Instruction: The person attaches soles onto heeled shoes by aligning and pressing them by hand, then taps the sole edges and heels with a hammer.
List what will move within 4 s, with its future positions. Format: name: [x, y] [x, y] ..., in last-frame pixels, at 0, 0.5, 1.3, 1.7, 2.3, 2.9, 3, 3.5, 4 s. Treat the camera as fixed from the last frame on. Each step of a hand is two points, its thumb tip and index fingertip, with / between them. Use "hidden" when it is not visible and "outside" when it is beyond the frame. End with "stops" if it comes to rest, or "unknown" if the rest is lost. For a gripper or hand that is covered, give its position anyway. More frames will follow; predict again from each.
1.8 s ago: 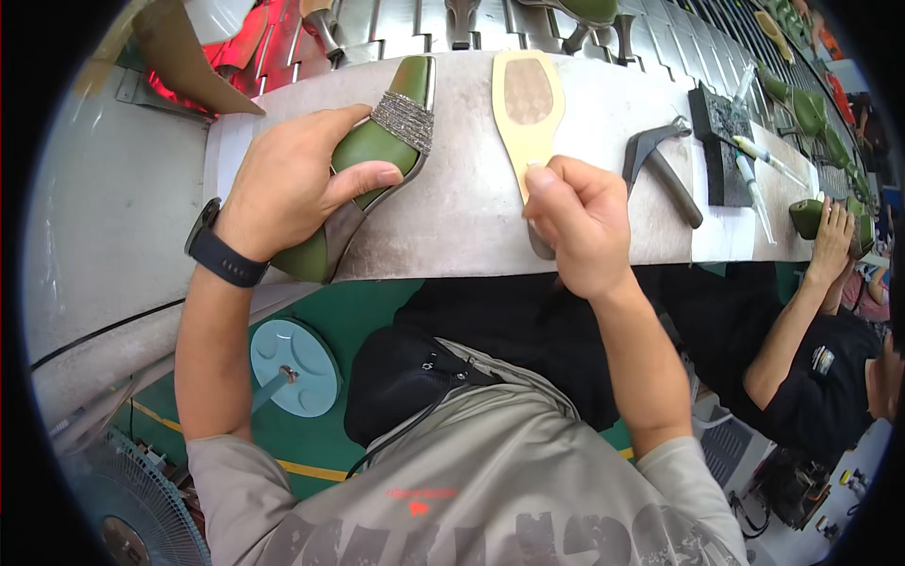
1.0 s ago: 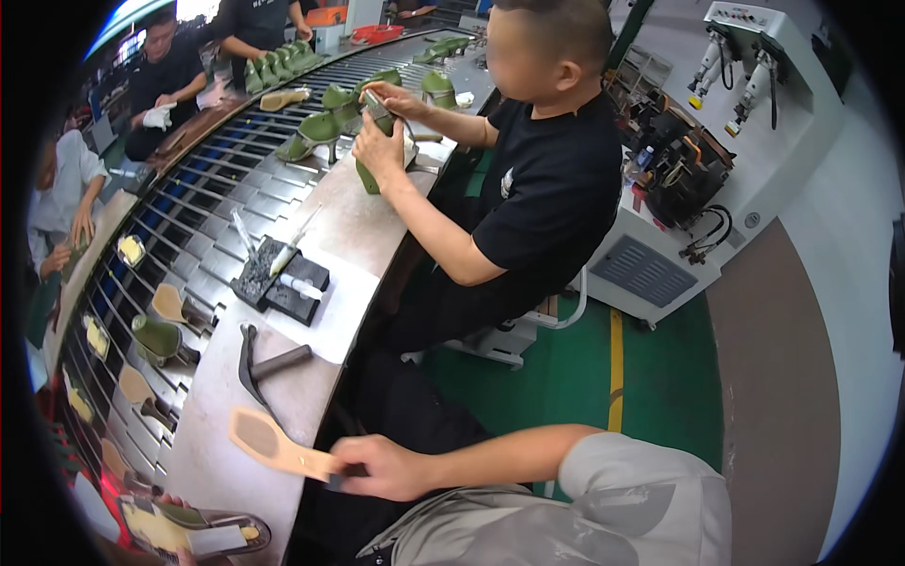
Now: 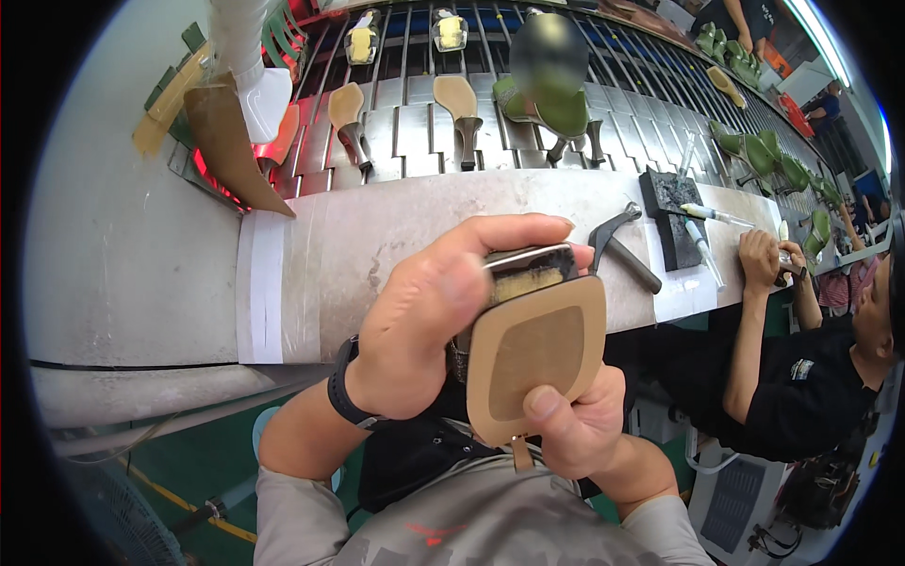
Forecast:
metallic strapped shoe on green last: [512, 283] [454, 352] [491, 340] [493, 363] [526, 321] [440, 311] [399, 334] [394, 360] [434, 251]
tan sole with metallic heel: [534, 365] [524, 381] [550, 362] [556, 356] [588, 324] [483, 384] [446, 403] [390, 421] [408, 318]
left hand: [518, 287]/[545, 212] [530, 428]/[549, 279] [556, 384]/[581, 243] [516, 235]/[593, 229] [570, 204]/[600, 172] [424, 342]/[493, 246] [356, 365]/[451, 278] [348, 358]/[366, 326] [354, 301]/[362, 272]
right hand: [519, 381]/[499, 396] [514, 414]/[497, 428] [551, 390]/[517, 389] [563, 374]/[526, 360] [609, 290]/[560, 290] [517, 406]/[522, 401] [485, 419]/[497, 418] [426, 436]/[448, 440] [429, 315]/[450, 309]

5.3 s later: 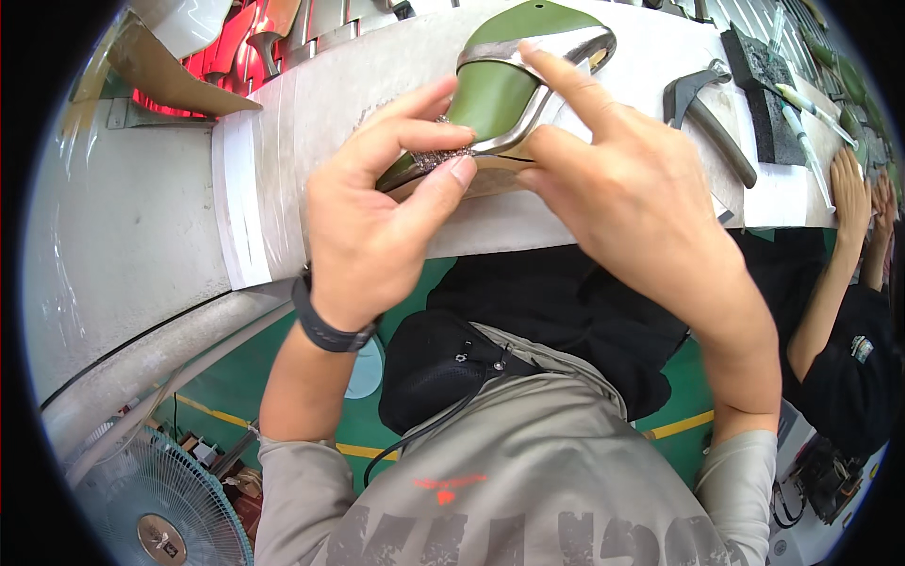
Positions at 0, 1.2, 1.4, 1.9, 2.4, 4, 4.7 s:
metallic strapped shoe on green last: [498, 92] [509, 65] [562, 44] [473, 78] [494, 88] [497, 131] [498, 125]
tan sole with metallic heel: [502, 174] [534, 157] [584, 147] [415, 122] [455, 135] [543, 148] [541, 153]
left hand: [454, 157]/[457, 125] [513, 169]/[465, 131] [573, 66]/outside outside outside outside/[571, 37] outside/[571, 39]
right hand: [545, 162]/[565, 150] [590, 159]/[599, 137] [685, 119]/[679, 103] [533, 213]/[551, 117] [512, 225]/[529, 140] [573, 120]/[571, 62] [570, 119]/[569, 67]

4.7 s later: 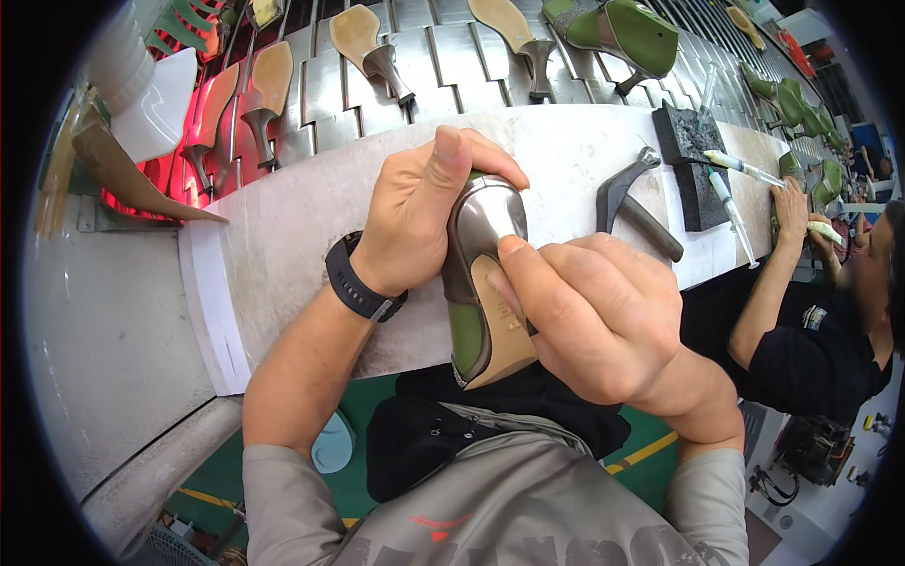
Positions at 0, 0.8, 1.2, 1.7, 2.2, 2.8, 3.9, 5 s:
metallic strapped shoe on green last: [464, 283] [469, 257] [468, 257] [477, 384] [517, 490] [524, 484] [489, 268] [496, 270]
tan sole with metallic heel: [499, 308] [527, 262] [526, 258] [519, 397] [555, 506] [560, 495] [544, 267] [548, 269]
left hand: [448, 120]/[520, 182] [539, 124]/[537, 126] [544, 108]/[544, 143] [598, 246]/[581, 289] [641, 417]/[620, 438] [637, 379]/[623, 415] [532, 88]/[554, 154] [527, 98]/[560, 152]
right hand: [520, 267]/[521, 239] [494, 198]/[509, 195] [494, 191]/[508, 199] [524, 500]/[555, 438] outside/[567, 547] outside/[579, 520] [515, 211]/[538, 207] [542, 258]/[529, 216]

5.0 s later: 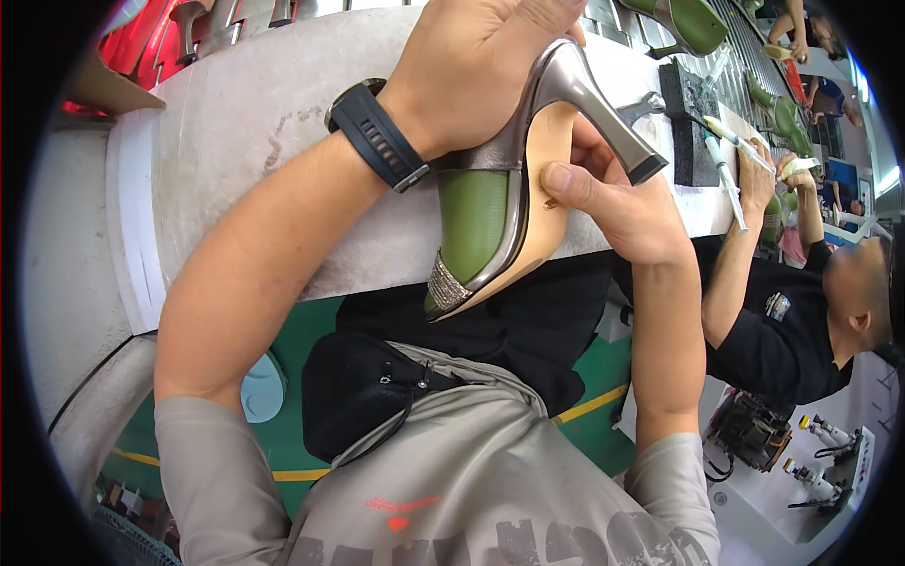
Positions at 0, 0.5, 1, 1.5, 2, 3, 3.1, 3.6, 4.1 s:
metallic strapped shoe on green last: [481, 177] [491, 198] [477, 156] [458, 116] [459, 130] [498, 110] [504, 117] [515, 130] [521, 127]
tan sole with metallic heel: [546, 184] [553, 184] [533, 150] [474, 162] [445, 178] [495, 156] [492, 167] [501, 173] [500, 204]
left hand: outside/[578, 59] [615, 16]/[578, 56] outside [451, 197]/[439, 93] [457, 193]/[446, 99] [477, 197]/[482, 89] [476, 204]/[497, 102] [477, 199]/[514, 111] [477, 209]/[513, 132]
right hand: [544, 168]/[523, 125] [535, 169]/[523, 113] [523, 74]/[515, 69] [484, 189]/[487, 89] [479, 178]/[505, 142] [512, 157]/[527, 75] [508, 170]/[521, 82] [514, 175]/[528, 97] [540, 151]/[540, 102]

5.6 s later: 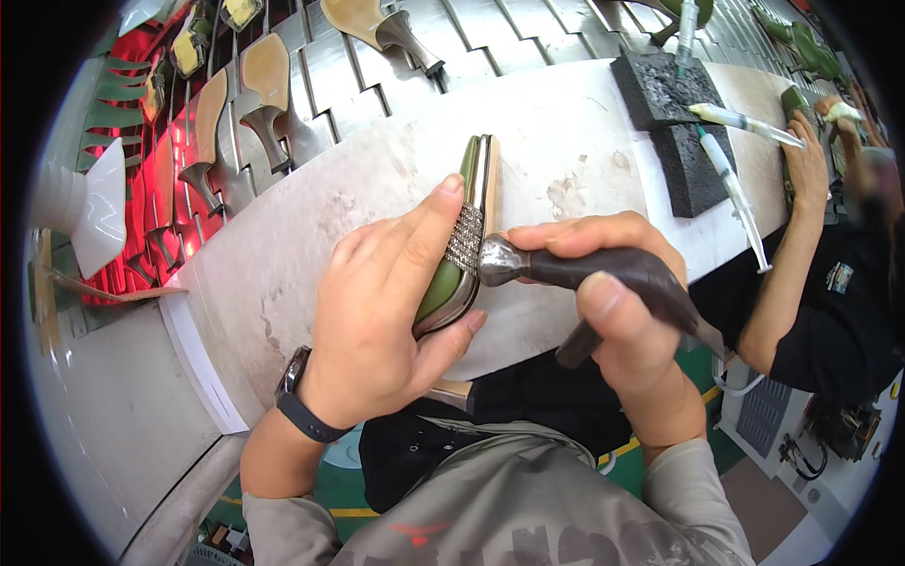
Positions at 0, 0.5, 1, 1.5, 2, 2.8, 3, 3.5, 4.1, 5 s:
metallic strapped shoe on green last: [445, 276] [457, 284] [452, 283] [445, 273] [423, 281] [462, 270] [445, 261] [343, 414] [399, 436] [378, 367]
tan sole with metallic heel: [478, 283] [484, 286] [477, 299] [471, 286] [440, 324] [481, 287] [473, 259] [404, 424] [555, 473] [429, 355]
dark cobbler's hammer: [608, 276] [610, 191] [612, 298] [469, 442] [471, 440] [611, 255] [590, 110] [724, 422] outside [552, 480]
left hand: [452, 313]/[452, 175] [450, 328]/[449, 181] [455, 312]/[448, 179] [443, 317]/[436, 185] [412, 305]/[407, 227] [482, 291]/[440, 144] [464, 289]/[429, 157] [495, 434]/[301, 216] [544, 421]/[584, 466] [473, 413]/[431, 415]
right hand: [590, 286]/[562, 233] [545, 199]/[542, 179] [538, 314]/[540, 251] [437, 405]/[447, 371] [441, 415]/[434, 384] [555, 235]/[541, 198] [534, 76]/[516, 84] [697, 425]/[702, 331] outside [524, 475]/[523, 447]

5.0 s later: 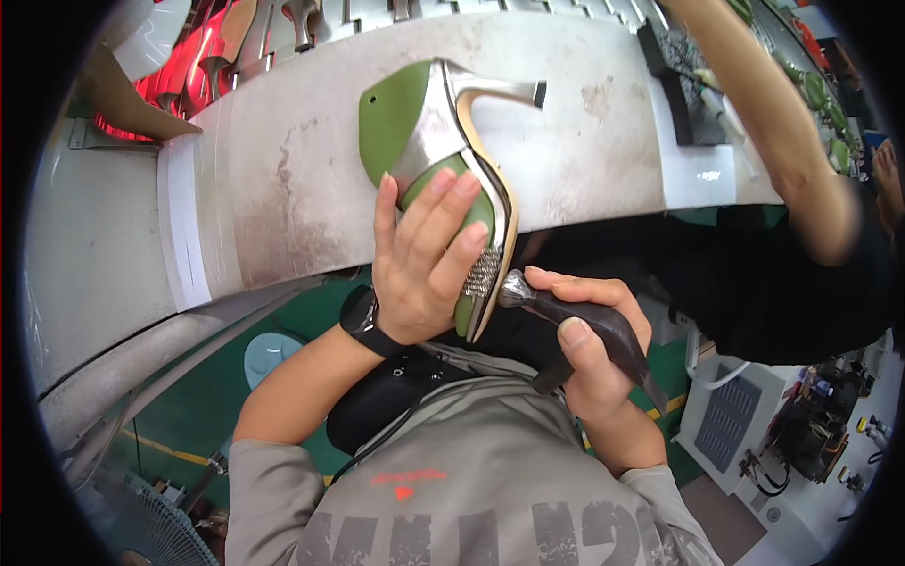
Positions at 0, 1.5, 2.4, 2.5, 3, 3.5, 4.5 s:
metallic strapped shoe on green last: [431, 170] [438, 176] [465, 169] [455, 175] [461, 198] [438, 190] [474, 194]
tan sole with metallic heel: [488, 163] [491, 167] [501, 152] [498, 150] [512, 188] [487, 150] [519, 173]
dark cobbler's hammer: [594, 325] [571, 378] [630, 300] [638, 270] [624, 169] [556, 95] [582, 46]
left hand: [503, 260]/[483, 212] [498, 245]/[497, 228] [511, 249]/[517, 229] [507, 255]/[512, 235] [521, 267]/[521, 257] [512, 260]/[508, 261] [526, 271]/[532, 260]
right hand: [561, 324]/[562, 286] [511, 365]/[526, 314] [584, 305]/[594, 261] [596, 278]/[597, 240] [608, 186]/[584, 176] [531, 104]/[517, 107] [535, 46]/[546, 80]

